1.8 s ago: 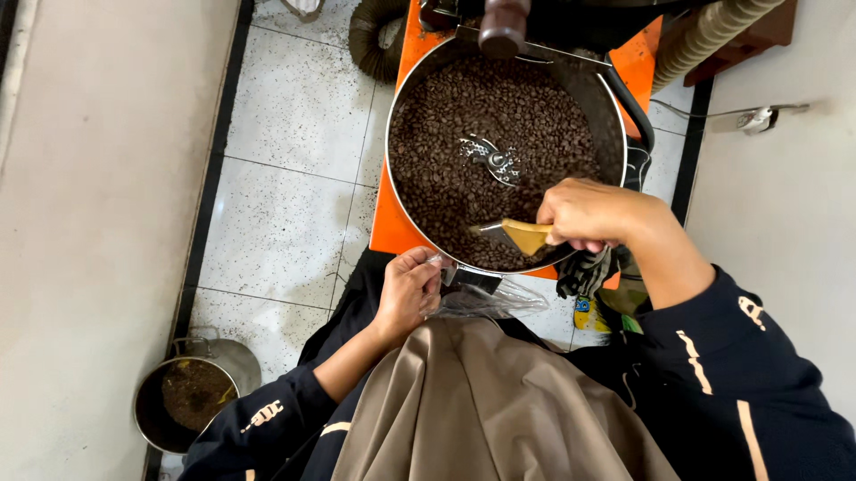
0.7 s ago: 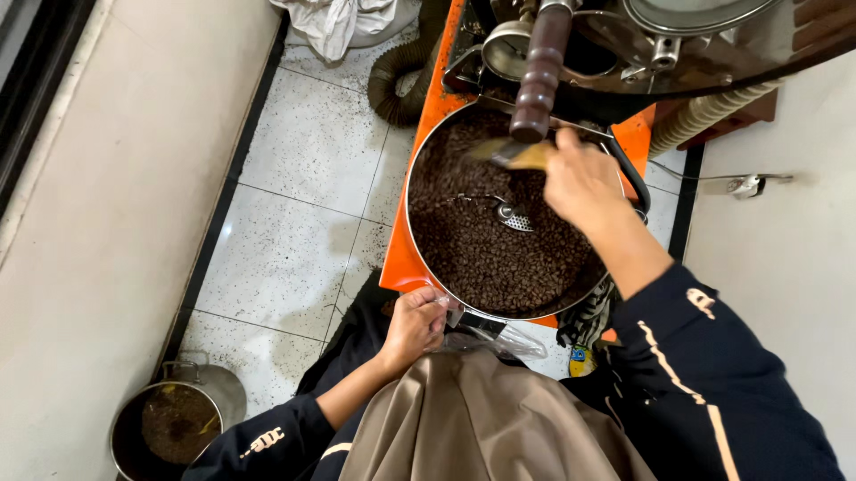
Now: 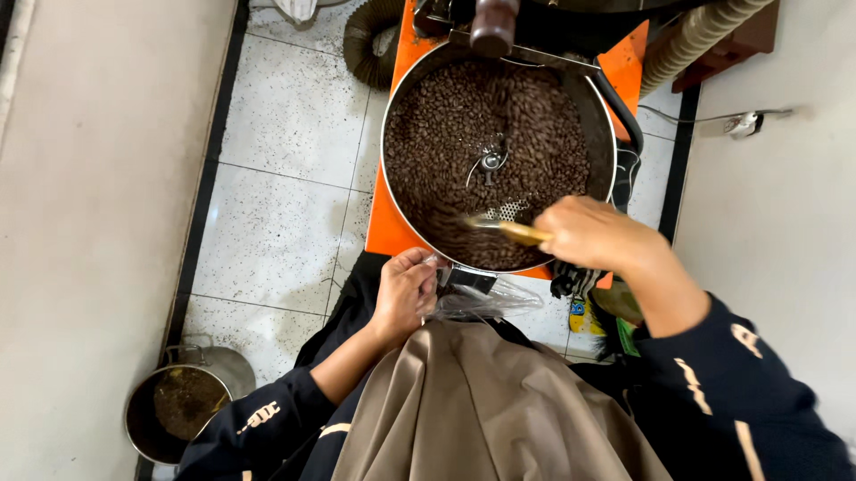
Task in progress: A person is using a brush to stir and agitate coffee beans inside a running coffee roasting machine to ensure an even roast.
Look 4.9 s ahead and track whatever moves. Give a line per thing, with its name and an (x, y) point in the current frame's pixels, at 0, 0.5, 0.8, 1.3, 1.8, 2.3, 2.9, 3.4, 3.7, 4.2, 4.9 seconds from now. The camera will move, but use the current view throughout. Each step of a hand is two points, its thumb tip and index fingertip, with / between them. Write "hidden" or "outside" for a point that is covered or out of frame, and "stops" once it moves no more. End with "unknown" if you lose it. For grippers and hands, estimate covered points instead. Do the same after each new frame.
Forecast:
wooden-handled paintbrush: (515, 231) (504, 237) (514, 241) (492, 197) (501, 106) (555, 189) (520, 225) (465, 202) (464, 123) (570, 168) (520, 234)
right hand: (551, 241)/(564, 258) (533, 255)/(551, 261) (541, 254)/(558, 260) (542, 220)/(532, 208) (538, 131)/(524, 110) (596, 209)/(597, 212) (571, 242)/(570, 266) (515, 215)/(489, 192) (505, 141)/(481, 128) (601, 190)/(600, 193) (573, 248)/(559, 244)

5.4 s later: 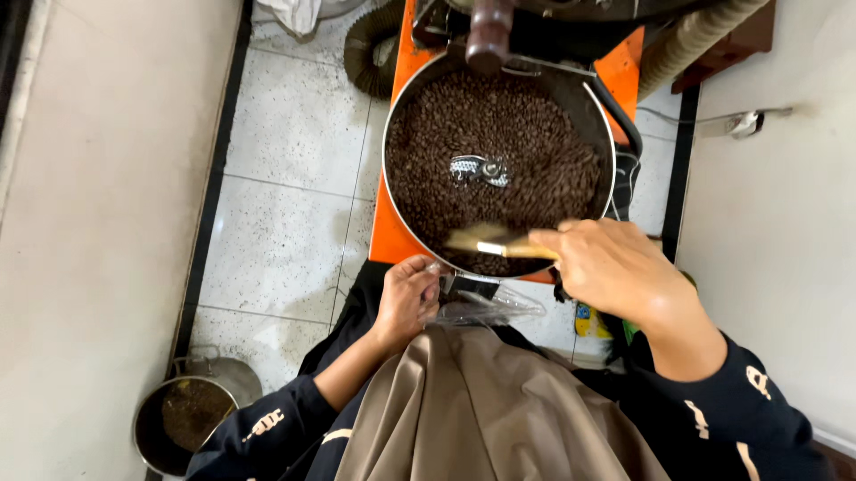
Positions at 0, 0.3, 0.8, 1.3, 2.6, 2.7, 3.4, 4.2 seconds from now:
wooden-handled paintbrush: (508, 247) (455, 200) (540, 119) (526, 237) (563, 130) (572, 146) (524, 231) (468, 145)
right hand: (564, 252)/(538, 243) (506, 208)/(471, 193) (571, 150)/(557, 121) (575, 253)/(567, 254) (595, 152)/(587, 136) (606, 168)/(601, 155) (577, 248)/(567, 259) (505, 153)/(481, 142)

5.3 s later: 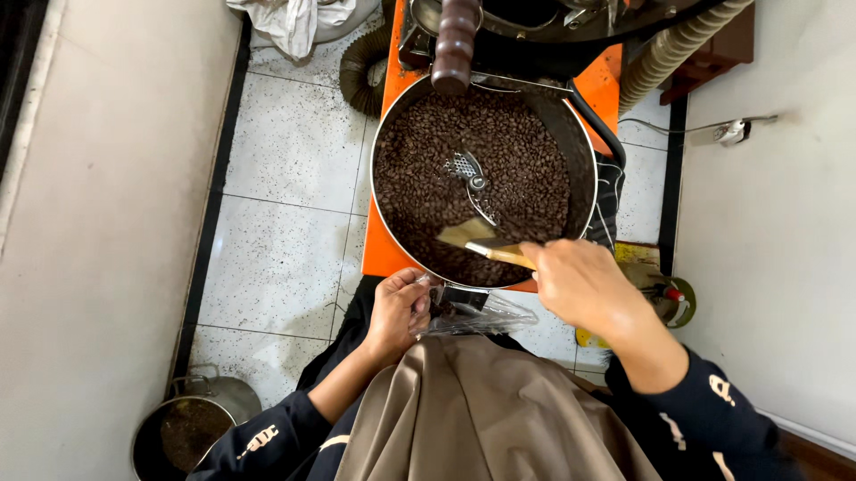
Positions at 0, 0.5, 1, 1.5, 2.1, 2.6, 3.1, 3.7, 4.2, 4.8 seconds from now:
wooden-handled paintbrush: (495, 250) (504, 239) (435, 211) (529, 127) (510, 254) (491, 222) (499, 121) (525, 240) (503, 256) (429, 192)
right hand: (547, 270)/(538, 263) (553, 251)/(539, 249) (494, 215)/(447, 191) (562, 162)/(548, 142) (561, 267)/(549, 261) (557, 239)/(513, 217) (543, 144)/(513, 119) (573, 248)/(572, 256) (563, 252)/(549, 260) (473, 182)/(446, 180)

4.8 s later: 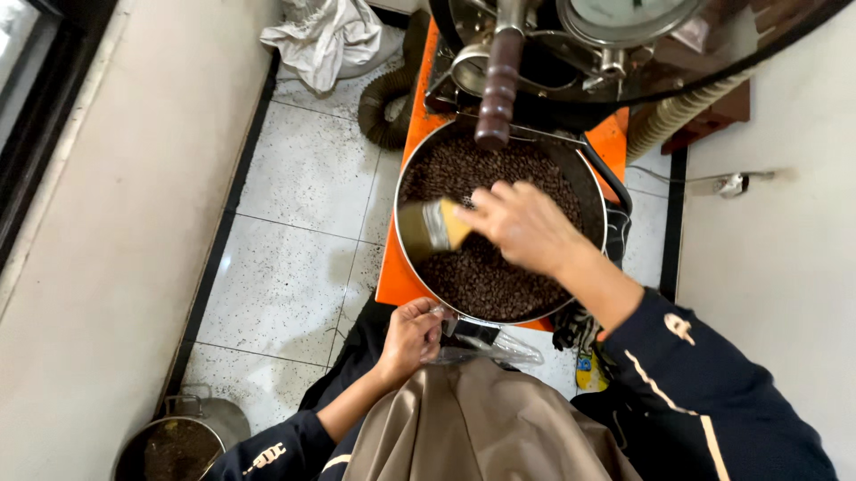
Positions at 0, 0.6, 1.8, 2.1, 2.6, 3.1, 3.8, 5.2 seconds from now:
wooden-handled paintbrush: (448, 224) (563, 218) (483, 275) (462, 195) (556, 208) (536, 278) (463, 259) (533, 269)
right hand: (490, 218)/(464, 214) (597, 243)/(596, 238) (535, 277)/(503, 268) (504, 204)/(477, 190) (586, 231)/(583, 223) (582, 300)/(575, 308) (513, 255)/(477, 243) (578, 289)/(568, 283)

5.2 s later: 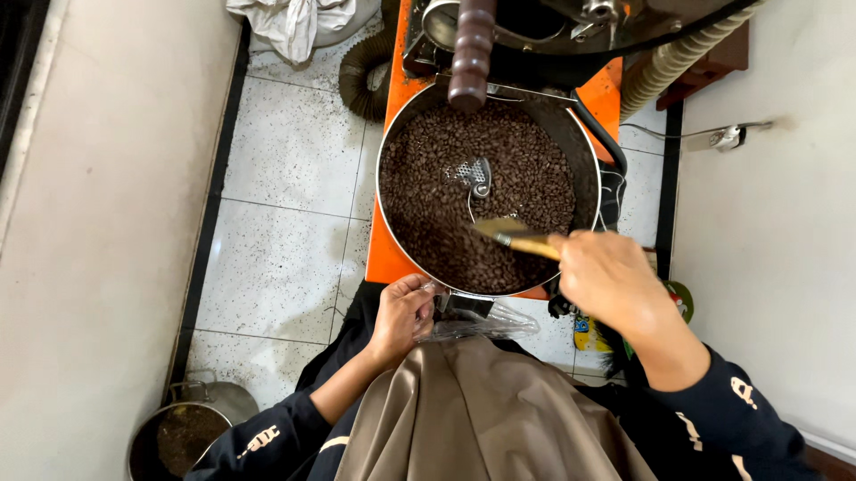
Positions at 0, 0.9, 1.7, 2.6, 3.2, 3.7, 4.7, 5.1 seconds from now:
wooden-handled paintbrush: (522, 240) (447, 176) (528, 239) (495, 260) (499, 134) (535, 235) (498, 248) (451, 185)
right hand: (568, 260)/(559, 254) (490, 184)/(463, 169) (580, 261)/(574, 268) (550, 264)/(533, 260) (539, 163)/(522, 137) (582, 258)/(573, 258) (557, 263)/(541, 254) (503, 202)/(470, 176)

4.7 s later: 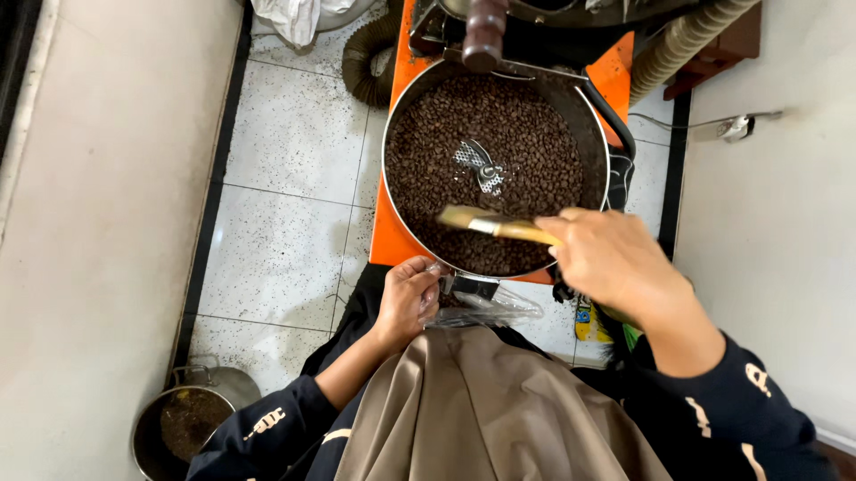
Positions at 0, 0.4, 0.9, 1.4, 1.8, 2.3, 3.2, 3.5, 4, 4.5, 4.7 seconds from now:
wooden-handled paintbrush: (500, 227) (453, 165) (564, 154) (506, 253) (513, 236) (449, 204) (571, 158) (535, 230) (513, 251) (485, 215) (451, 187)
right hand: (560, 242)/(543, 234) (506, 182)/(473, 156) (597, 180)/(597, 183) (556, 264)/(552, 269) (562, 256)/(555, 266) (503, 214)/(466, 188) (606, 197)/(598, 183) (591, 242)/(576, 243) (565, 255)/(545, 249) (540, 230)/(511, 213) (506, 192)/(470, 178)

